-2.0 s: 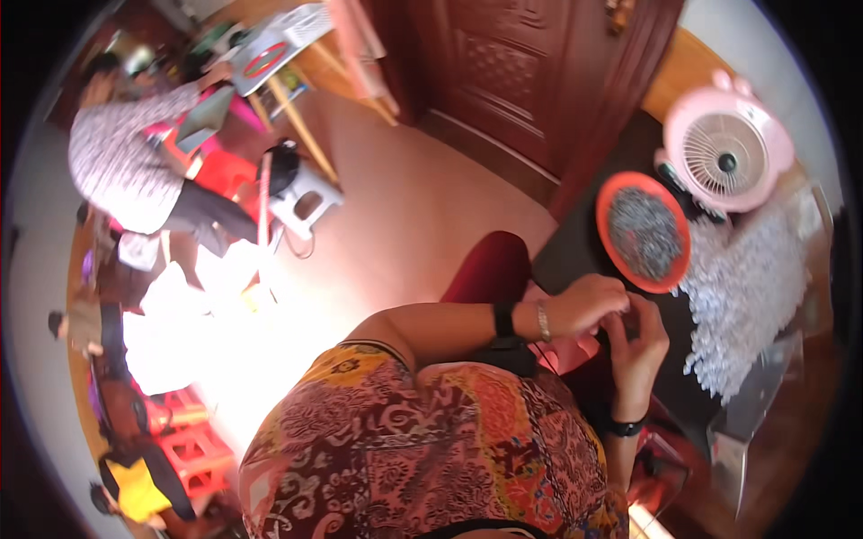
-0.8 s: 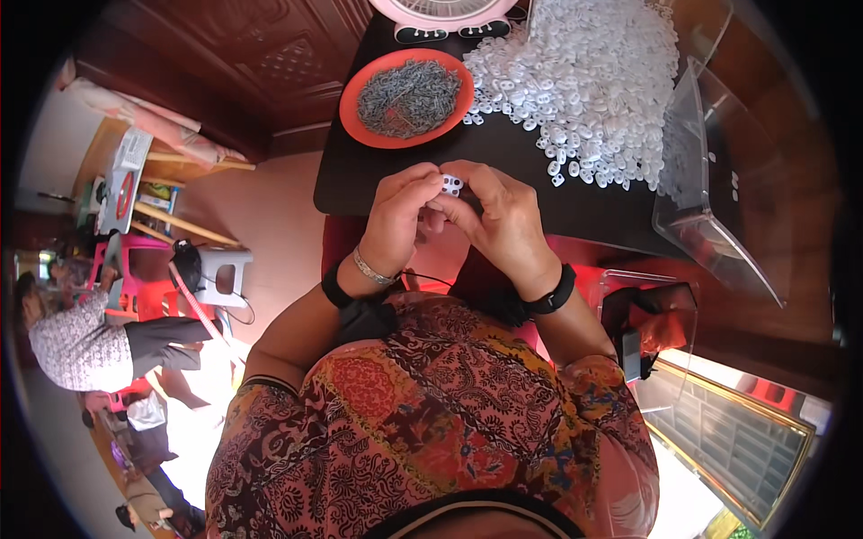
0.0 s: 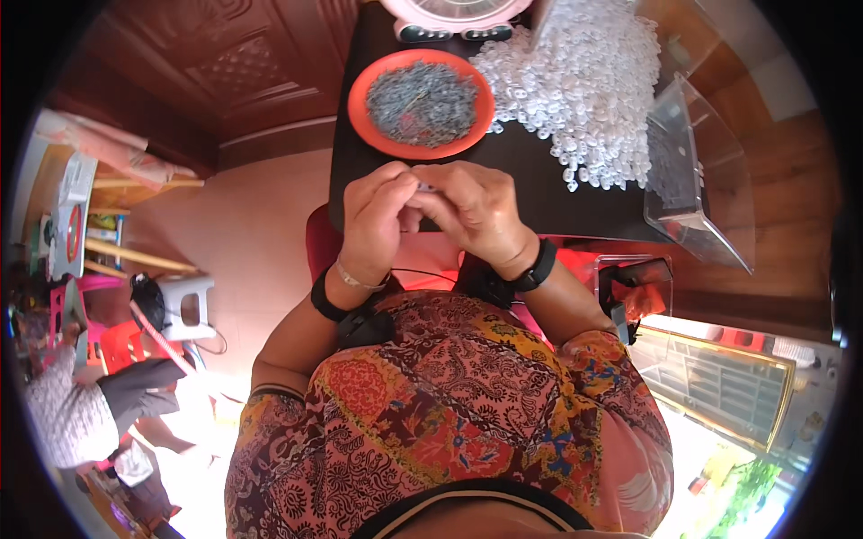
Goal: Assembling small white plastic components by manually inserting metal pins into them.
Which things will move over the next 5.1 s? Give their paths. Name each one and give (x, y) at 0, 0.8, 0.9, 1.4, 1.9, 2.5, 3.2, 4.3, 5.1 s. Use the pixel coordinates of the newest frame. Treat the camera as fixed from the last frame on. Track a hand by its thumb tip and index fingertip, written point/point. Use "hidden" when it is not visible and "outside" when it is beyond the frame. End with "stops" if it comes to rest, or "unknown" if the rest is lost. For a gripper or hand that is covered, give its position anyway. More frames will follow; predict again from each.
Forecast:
small white plastic piece: hidden hidden hidden (515, 170) (429, 178) (396, 184) (394, 167) (400, 99) (404, 153)
left hand: (405, 178)/(416, 201) (404, 181)/(421, 197) (404, 181)/(419, 197) (434, 186)/(449, 197) (424, 178)/(431, 194) (389, 183)/(391, 195) (388, 167)/(392, 184) (399, 105)/(397, 115) (399, 154)/(403, 168)
right hand: (409, 205)/(418, 177) (601, 155)/(601, 152) (572, 183)/(578, 177) (520, 173)/(521, 171) (442, 187)/(446, 183) (420, 131)/(422, 129) (419, 116)/(418, 109) (428, 107)/(424, 95) (432, 139)/(435, 127)

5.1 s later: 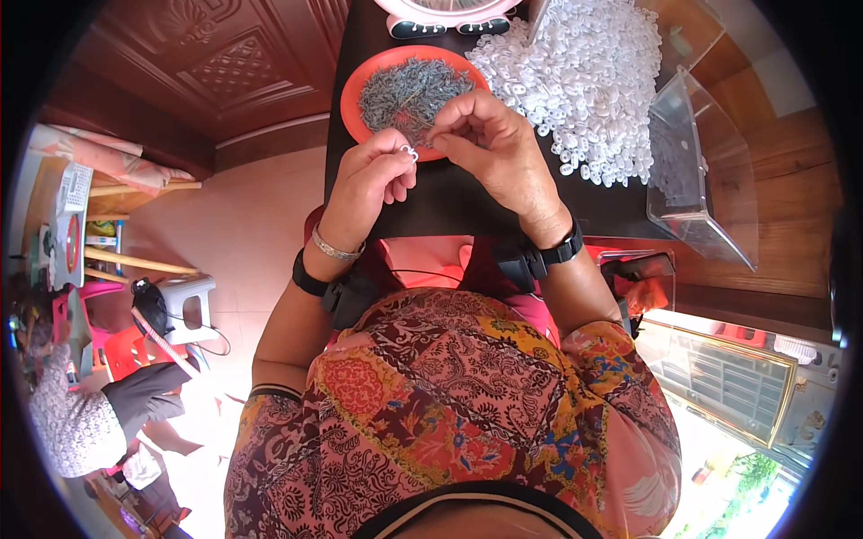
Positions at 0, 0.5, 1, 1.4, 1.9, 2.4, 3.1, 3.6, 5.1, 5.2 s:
small white plastic piece: (410, 154) (414, 175) (412, 179) (391, 185) (404, 193) (413, 196) (412, 192) (411, 189) (425, 192) (425, 193)
metal pin: (421, 143) (417, 164) (404, 172) (396, 178) (411, 186) (420, 189) (418, 185) (415, 182) (429, 185) hidden
small white plastic piece: hidden hidden hidden hidden (533, 133) (517, 132) (424, 177) (431, 169) stops
left hand: (404, 154)/(408, 169) (410, 180)/(404, 193) (413, 189)/(407, 194) (386, 187)/(387, 202) (400, 191)/(398, 208) (409, 197)/(407, 211) unknown
right hand: (439, 140)/(442, 127) (430, 166)/(429, 157) (427, 177)/(420, 167) (549, 124)/(545, 118) (540, 132)/(543, 124) (525, 131)/(517, 127) (435, 186)/(423, 164) (438, 175)/(433, 165) stops

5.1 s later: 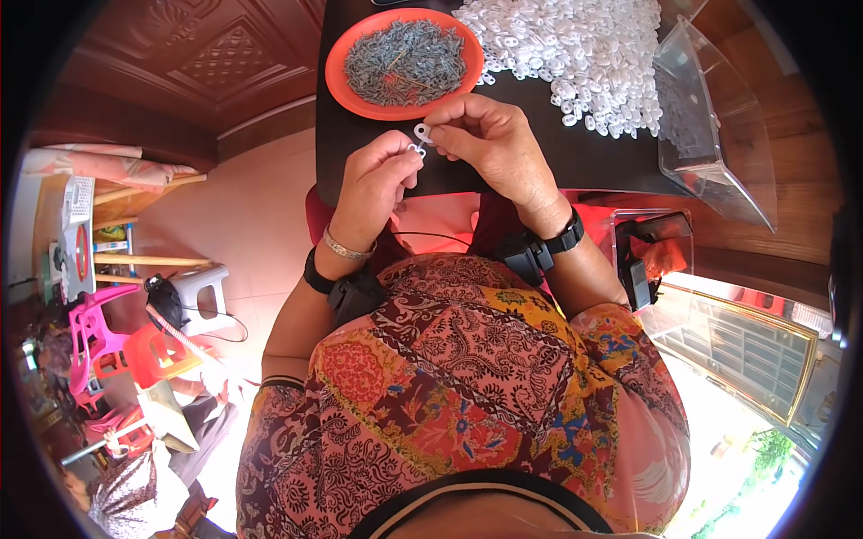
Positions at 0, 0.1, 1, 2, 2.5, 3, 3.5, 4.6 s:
small white plastic piece: (423, 132) (425, 131) (422, 145) (421, 151) hidden hidden hidden hidden
right hand: (435, 134)/(429, 126) (436, 133)/(429, 126) (435, 147)/(429, 139) (414, 169)/(412, 144) (439, 159)/(437, 139) (584, 60)/(585, 49) (499, 110)/(500, 104) (467, 79)/(465, 73)

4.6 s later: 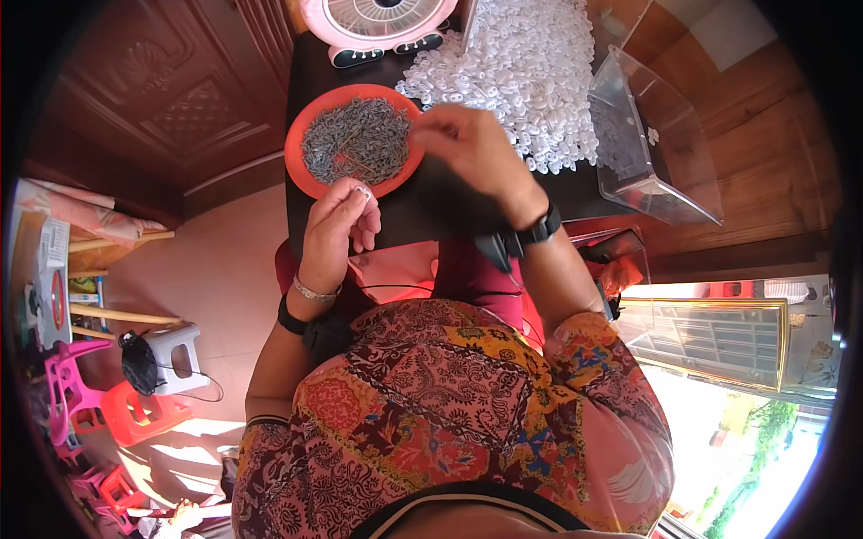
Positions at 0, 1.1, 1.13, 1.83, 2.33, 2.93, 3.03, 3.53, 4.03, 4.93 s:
pink desk fan: (382, 16) (382, 16) (382, 16) outside (368, 42) stops
small white plastic piece: (364, 191) (311, 137) (307, 119) hidden hidden (377, 170) (378, 174) (385, 174) (385, 180) (338, 194)
metal pin: hidden hidden hidden hidden hidden hidden (392, 175) hidden hidden (342, 186)
left hand: (360, 190)/(372, 209) (306, 142)/(321, 152) (297, 122)/(314, 128) outside (288, 12)/(297, 13) (375, 172)/(383, 188) (376, 177)/(382, 192) (385, 180)/(386, 193) (388, 186)/(392, 198) (334, 198)/(340, 215)
right hand: (419, 138)/(417, 133) (459, 78)/(461, 73) (460, 73)/(461, 65) (424, 25)/(439, 15) (445, 36)/(437, 33) (407, 150)/(403, 164) (399, 156)/(396, 170) (393, 160)/(394, 172) (389, 173)/(399, 179) (385, 142)/(390, 135)

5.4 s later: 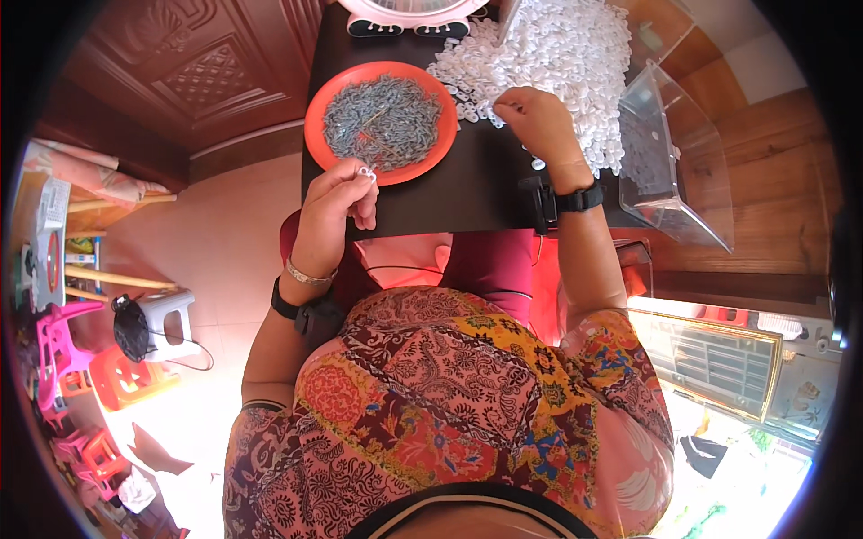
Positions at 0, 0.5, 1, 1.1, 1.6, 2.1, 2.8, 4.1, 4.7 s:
small white plastic piece: (367, 172) (373, 174) (372, 182) (369, 179) (362, 182) (379, 152) (387, 140) (395, 150) (402, 150)
metal pin: (372, 166) (378, 167) (377, 174) (375, 172) (365, 173) (383, 144) (391, 134) hidden hidden
small white plastic piece: hidden (469, 112) (467, 111) (461, 107) (437, 105) (395, 141) (396, 124) (398, 140) (405, 141)
left hand: (363, 176)/(370, 194) (369, 179)/(375, 197) (367, 184)/(374, 200) (364, 183)/(372, 199) (356, 185)/(370, 198) (369, 155)/(389, 166) (384, 142)/(381, 168) (394, 153)/(398, 173) (390, 150)/(411, 163)
right hand: (496, 107)/(500, 104) (473, 114)/(479, 110) (471, 112)/(474, 106) (468, 113)/(471, 107) (446, 95)/(437, 92) (408, 137)/(399, 132) (411, 123)/(400, 116) (411, 144)/(405, 136) (404, 169)/(407, 139)

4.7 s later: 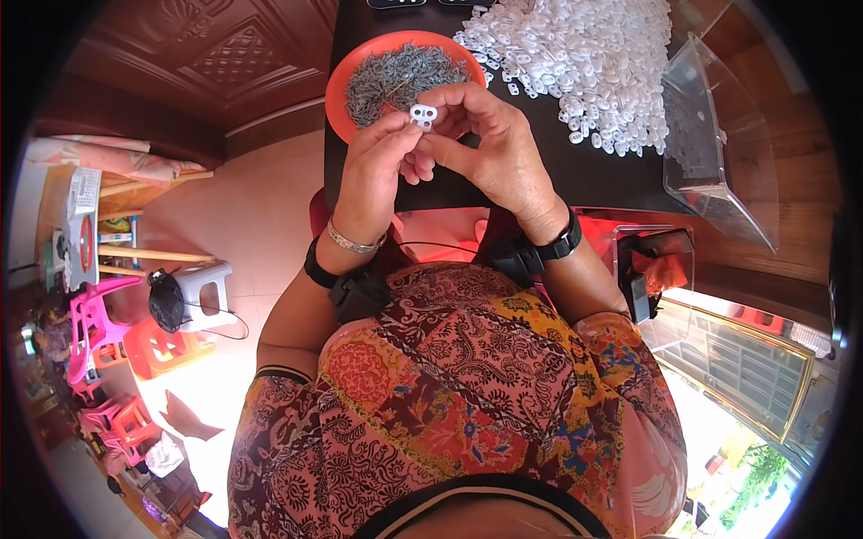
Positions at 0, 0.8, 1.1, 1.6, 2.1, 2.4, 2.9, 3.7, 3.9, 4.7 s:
small white plastic piece: (422, 121) (420, 143) (422, 146) (412, 144) hidden hidden hidden hidden hidden hidden
small white plastic piece: (425, 112) (420, 132) (422, 139) (414, 139) hidden hidden hidden hidden hidden hidden
small white plastic piece: hidden hidden hidden hidden hidden (577, 137) (542, 126) stops
left hand: (409, 122)/(434, 135) (392, 124)/(431, 141) (396, 130)/(426, 146) (385, 125)/(417, 147) (377, 131)/(409, 146) (364, 142)/(394, 154) (359, 151)/(387, 163) (370, 158)/(396, 171) (377, 153)/(403, 167) (417, 154)/(428, 166)
right hand: (425, 141)/(426, 110) (418, 157)/(420, 122) (414, 163)/(420, 132) (414, 157)/(420, 135) (712, 103)/(721, 84) (586, 142)/(591, 135) (553, 112)/(552, 107) (547, 85)/(552, 84) (536, 83)/(533, 82) (431, 173)/(422, 151)

